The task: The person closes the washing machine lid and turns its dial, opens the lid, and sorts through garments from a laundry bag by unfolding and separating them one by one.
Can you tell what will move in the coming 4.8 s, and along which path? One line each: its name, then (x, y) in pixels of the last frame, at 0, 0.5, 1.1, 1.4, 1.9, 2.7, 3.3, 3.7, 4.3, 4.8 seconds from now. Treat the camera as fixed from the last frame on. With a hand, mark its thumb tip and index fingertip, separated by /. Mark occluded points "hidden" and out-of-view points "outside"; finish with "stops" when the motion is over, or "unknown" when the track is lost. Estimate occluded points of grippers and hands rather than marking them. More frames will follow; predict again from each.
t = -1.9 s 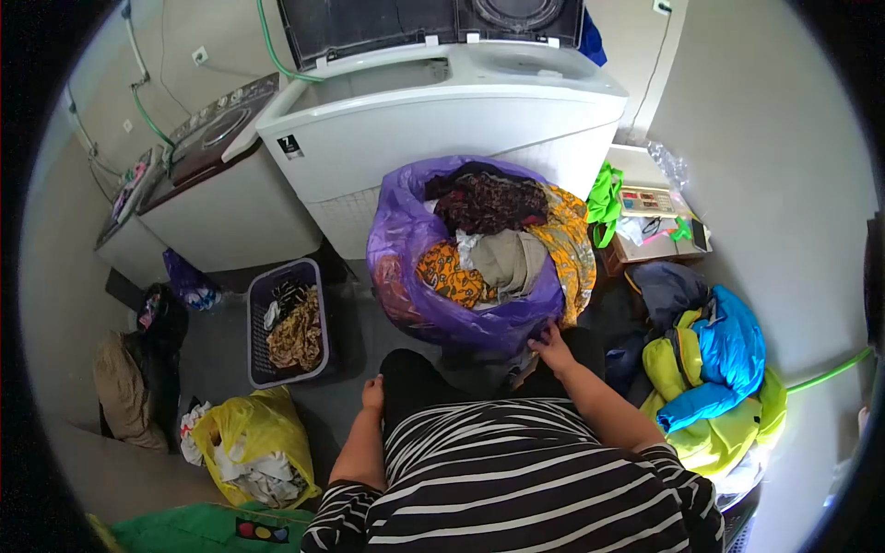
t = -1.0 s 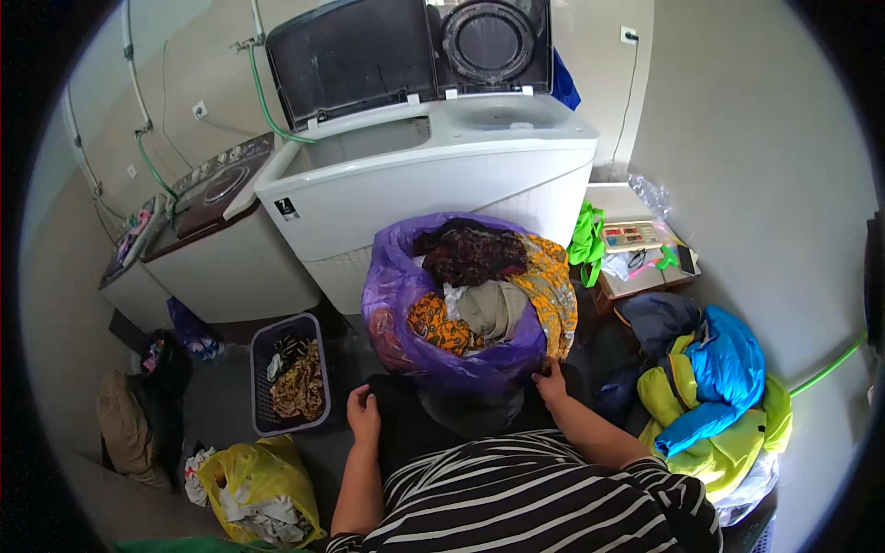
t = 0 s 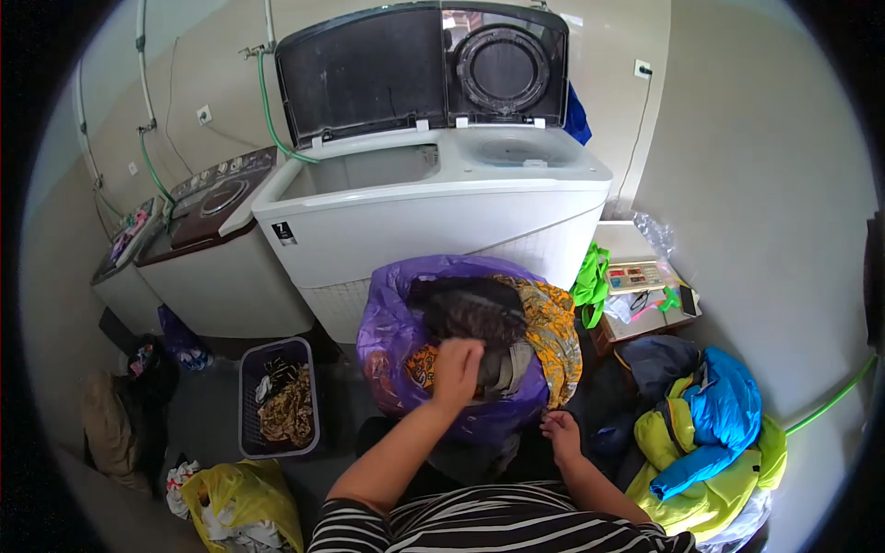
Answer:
dark patterned garment: (473, 312) (448, 343) (447, 350) (447, 355) (446, 350) (430, 359) (461, 332) (471, 310) stops
orange patterned garment: (553, 336) (530, 321) (537, 319) (535, 321) (509, 258) (522, 361) stops
orange patterned garment: (422, 366) (422, 366) (422, 366) (422, 366) (422, 366) (422, 366) (422, 366) (437, 376) (446, 378) (386, 374)
left hand: (479, 353)/(480, 347) (465, 410)/(466, 407) (473, 421)/(470, 415) (466, 430)/(459, 419) (449, 413)/(437, 404) (458, 427)/(453, 423) (469, 420)/(464, 397) (440, 401)/(434, 394) (434, 396)/(431, 377) (362, 381)/(355, 348)
right hand: (547, 421)/(547, 414) (516, 415)/(512, 416) (564, 391)/(570, 380) (572, 373)/(572, 368) (588, 207)/(573, 187) (459, 358)/(457, 358) (514, 308)/(499, 290) (536, 329)/(529, 316) (493, 360)/(489, 336) (475, 376)/(470, 352)

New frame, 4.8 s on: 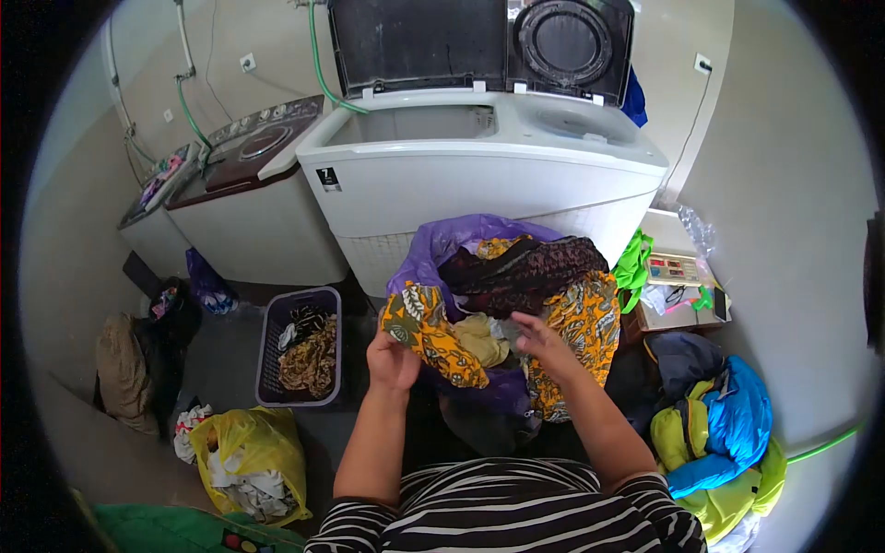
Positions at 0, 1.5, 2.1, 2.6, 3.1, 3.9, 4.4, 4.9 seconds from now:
orange patterned garment: (431, 332) (439, 375) (417, 381) (389, 365) (417, 380) (413, 388) stops
small plain white garment: hidden (449, 316) (491, 326) (537, 297) (544, 316) (589, 338) (562, 318) (592, 354)
left hand: (405, 336)/(401, 301) (423, 328)/(431, 307) (417, 336)/(438, 323) (364, 325)/(378, 311) (382, 370)/(377, 354) (496, 362)/(491, 339) (489, 317)/(498, 308) (550, 430)/(557, 361)
right hand: (519, 344)/(516, 318) (509, 442)/(495, 424) (499, 331)/(507, 316) (557, 298)/(563, 289) (575, 319)/(572, 298) (665, 329)/(620, 284) (678, 295)/(648, 258) (617, 386)/(610, 287)

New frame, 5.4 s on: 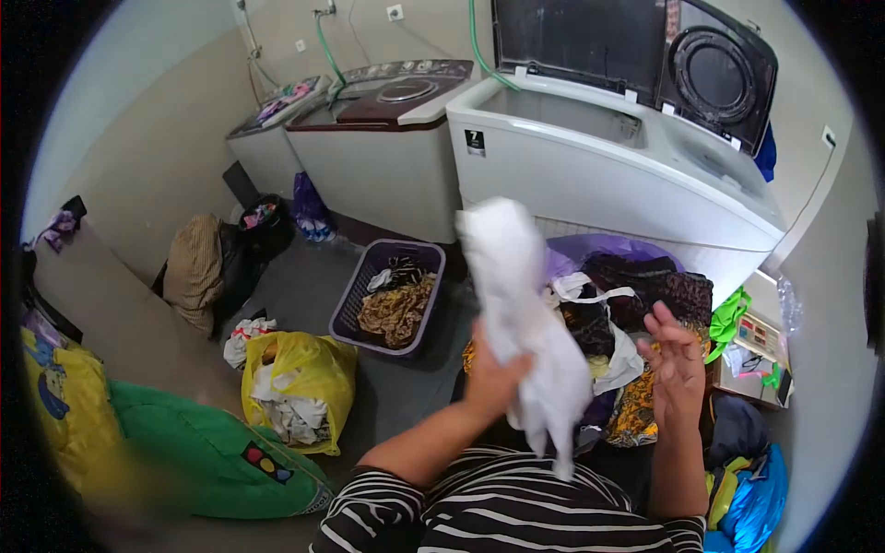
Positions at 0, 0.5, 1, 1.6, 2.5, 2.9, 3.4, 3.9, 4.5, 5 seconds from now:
small plain white garment: (526, 332) (396, 353) (424, 293) stops
large white garment with gray motifs: (608, 339) (601, 334) (606, 332) (614, 334) (621, 360) (640, 348) (675, 365) (644, 351) (626, 368) (623, 377)
left hand: (525, 360)/(503, 315) (377, 336)/(382, 332) (502, 306)/(498, 287) (568, 308)/(572, 289) (619, 467)/(642, 461) (601, 407)/(606, 390) (558, 350)/(546, 312) (590, 370)/(597, 351) (589, 457)/(593, 446) (574, 393)/(568, 370)
right hand: (662, 368)/(668, 335) (623, 379)/(623, 372) (604, 383)/(605, 376) (613, 396)/(616, 387) (638, 379)/(625, 360) (678, 388)/(671, 358) (751, 427)/(752, 385) (684, 400)/(684, 396) (660, 406)/(657, 386) (601, 463)/(596, 440)

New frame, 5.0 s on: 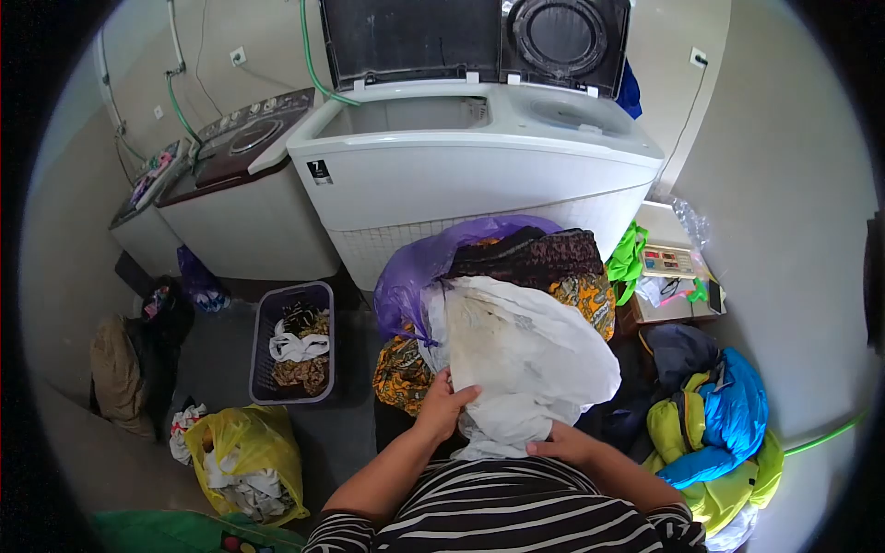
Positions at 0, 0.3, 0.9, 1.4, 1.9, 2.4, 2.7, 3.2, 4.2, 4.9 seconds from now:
large white garment with gray motifs: (519, 359) (506, 361) (518, 356) (493, 369) (483, 400) (416, 357) (415, 356) (401, 344) (532, 346) (511, 376)
dark maroon garment: (463, 335) (463, 335) (463, 335) (463, 335) (463, 335) (463, 335) (463, 335) (487, 302) hidden hidden
left hand: (476, 389)/(465, 369) (476, 419)/(471, 390) (488, 446)/(478, 434) (450, 352)/(440, 339) (428, 353)/(435, 333) (328, 352)/(335, 310) (323, 351)/(331, 302) (296, 330)/(307, 284) (502, 345)/(496, 321) (529, 440)/(548, 422)
right hand: (531, 447)/(518, 427) (561, 380)/(557, 367) (585, 297)/(581, 287) (560, 403)/(560, 394) (495, 329)/(489, 307) (480, 305)/(482, 282) (477, 360)/(475, 331) (556, 266)/(551, 237) (544, 327)/(540, 298) (498, 351)/(480, 329)

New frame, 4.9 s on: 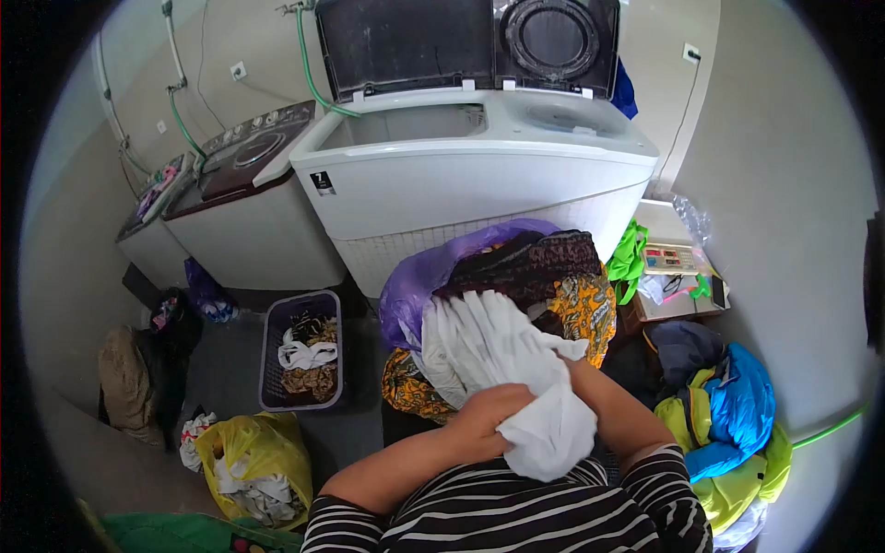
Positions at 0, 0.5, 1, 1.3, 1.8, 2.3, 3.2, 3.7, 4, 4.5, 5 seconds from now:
large white garment with gray motifs: (509, 373) (502, 390) (475, 383) (451, 365) (436, 400) (429, 404) (380, 414) (390, 323) (448, 276) (432, 275) (463, 268)
dark maroon garment: hidden (503, 323) (503, 323) (496, 328) (504, 336) (487, 334) (487, 334) (487, 334) (487, 334) (487, 334) hidden
left hand: (525, 434)/(544, 417) (508, 395)/(521, 365) (459, 340)/(459, 337) (402, 329)/(414, 325) (407, 399)/(393, 381) (383, 396)/(369, 381) (271, 393)/(276, 369) (174, 273)/(185, 271) (241, 214)/(242, 219) (222, 161)/(234, 169) (261, 198)/(265, 195)
right hand: (497, 351)/(480, 330) (510, 341)/(504, 314) (501, 371)/(494, 353) (492, 334)/(490, 316) (495, 362)/(492, 354) (488, 314)/(487, 309) (456, 454)/(443, 419) (564, 295)/(539, 266) (643, 217)/(616, 204) (608, 287)/(590, 289) (663, 216)/(645, 194)

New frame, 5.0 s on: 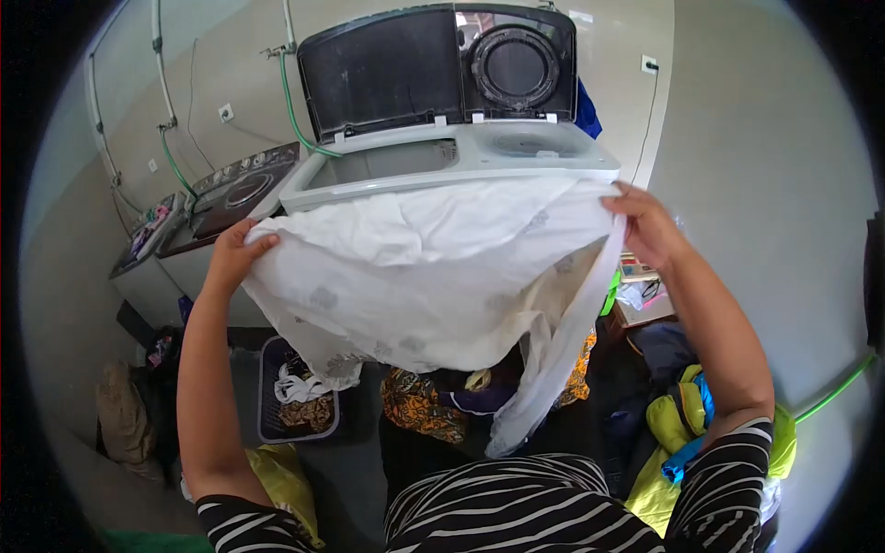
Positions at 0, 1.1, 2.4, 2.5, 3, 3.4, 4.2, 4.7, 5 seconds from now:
large white garment with gray motifs: (436, 276) (454, 238) (402, 307) (397, 297) (422, 313) (435, 368) (453, 386) (380, 422) (382, 439)
left hand: (262, 228)/(265, 226) (185, 198)/(200, 198) (219, 177)/(237, 169) (203, 168)/(223, 155) (203, 234)/(205, 220) (379, 266)/(424, 263) (385, 448)/(391, 403) (341, 428)/(346, 415) (391, 465)/(380, 453)
right hand: (604, 213)/(589, 198) (647, 138)/(643, 134) (497, 314)/(499, 291) (502, 306)/(506, 286) (636, 222)/(627, 223) (455, 242)/(444, 250) (583, 264)/(569, 258) (419, 450)/(393, 422) (420, 460)/(397, 439)

